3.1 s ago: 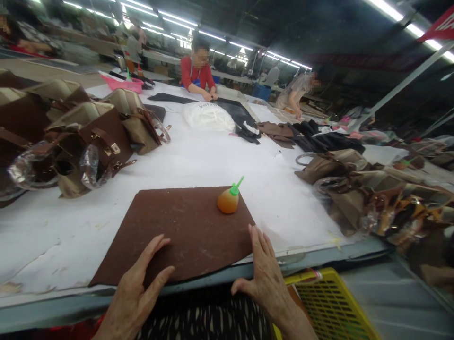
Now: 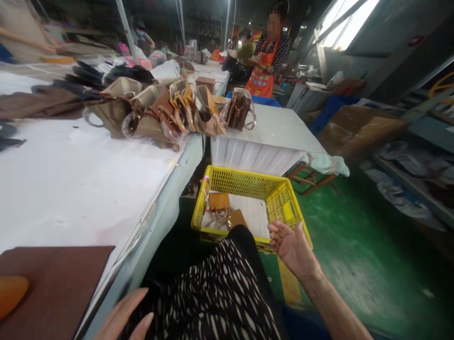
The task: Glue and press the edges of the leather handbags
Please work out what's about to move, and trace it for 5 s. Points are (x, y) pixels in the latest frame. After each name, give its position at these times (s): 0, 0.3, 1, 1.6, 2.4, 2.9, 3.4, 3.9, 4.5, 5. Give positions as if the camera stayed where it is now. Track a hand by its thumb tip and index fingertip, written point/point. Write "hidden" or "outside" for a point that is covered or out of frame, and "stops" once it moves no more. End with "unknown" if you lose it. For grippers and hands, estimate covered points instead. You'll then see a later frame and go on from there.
white cloth: hidden hidden (213, 225) (213, 225) (221, 207) (236, 191) (236, 213) (231, 238) (221, 229) (231, 210)
right hand: (297, 221)/(278, 222) (312, 217)/(292, 215) (245, 193)/(242, 195) (222, 225)/(222, 224) (225, 202)/(222, 208) (242, 177)/(231, 182) (273, 197)/(246, 188) (248, 222)/(238, 190) (265, 225)/(244, 192) (284, 211)/(242, 188)

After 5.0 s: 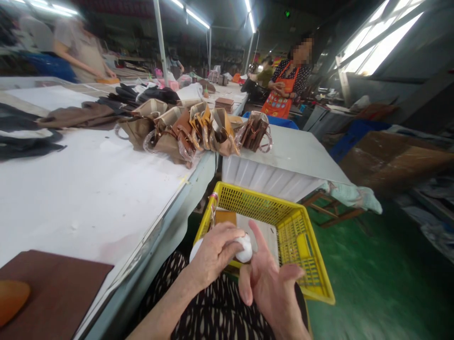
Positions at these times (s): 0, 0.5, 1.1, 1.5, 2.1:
white cloth: (238, 248) (234, 266) (224, 246) (235, 269) (232, 281)
left hand: (245, 246)/(250, 247) (241, 231)/(232, 248) (225, 215)/(228, 220) (222, 217)/(231, 211) (193, 205)/(221, 198)
right hand: (305, 270)/(252, 223) (229, 306)/(250, 232) (243, 269)/(263, 223) (248, 233)/(244, 224) (252, 255)/(253, 237)

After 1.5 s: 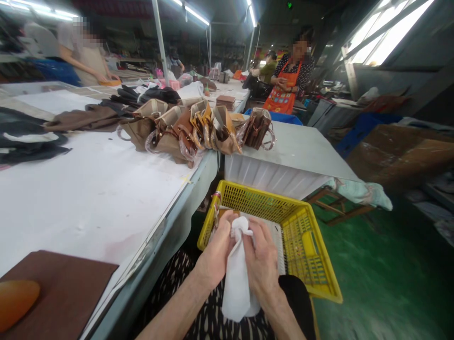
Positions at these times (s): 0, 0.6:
white cloth: (238, 269) (236, 281)
left hand: (223, 217)/(233, 211) (193, 205)/(222, 198)
right hand: (251, 232)/(247, 223) (254, 256)/(255, 236)

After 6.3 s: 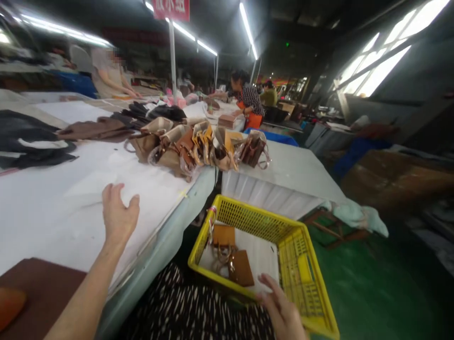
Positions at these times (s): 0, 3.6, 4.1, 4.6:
khaki handbag with mustard leather flap: (226, 149) (222, 146) (233, 161) (227, 252)
right hand: (263, 293)/(260, 279) (225, 142)/(226, 143) (264, 159)/(270, 166) (266, 248)/(258, 254)

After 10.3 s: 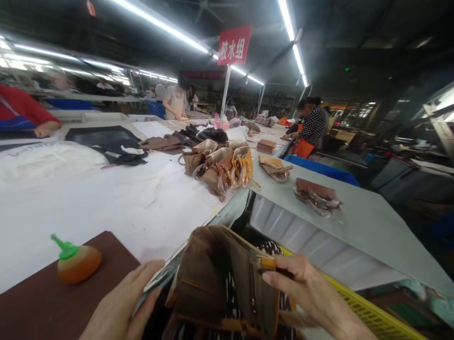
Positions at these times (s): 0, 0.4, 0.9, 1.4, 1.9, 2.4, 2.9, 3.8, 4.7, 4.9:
khaki handbag with mustard leather flap: (223, 283) (242, 306) (253, 308) (258, 307) (257, 317) (257, 321) (257, 328) (259, 332) (252, 333) (254, 329)
right hand: (266, 276)/(268, 291) (295, 300)/(283, 304) (304, 293)/(299, 304) (297, 289)/(285, 275) (296, 301)/(293, 310) (298, 301)/(299, 315) (303, 305)/(312, 334) (309, 311)/outside (283, 301)/(287, 316) (293, 305)/(299, 326)

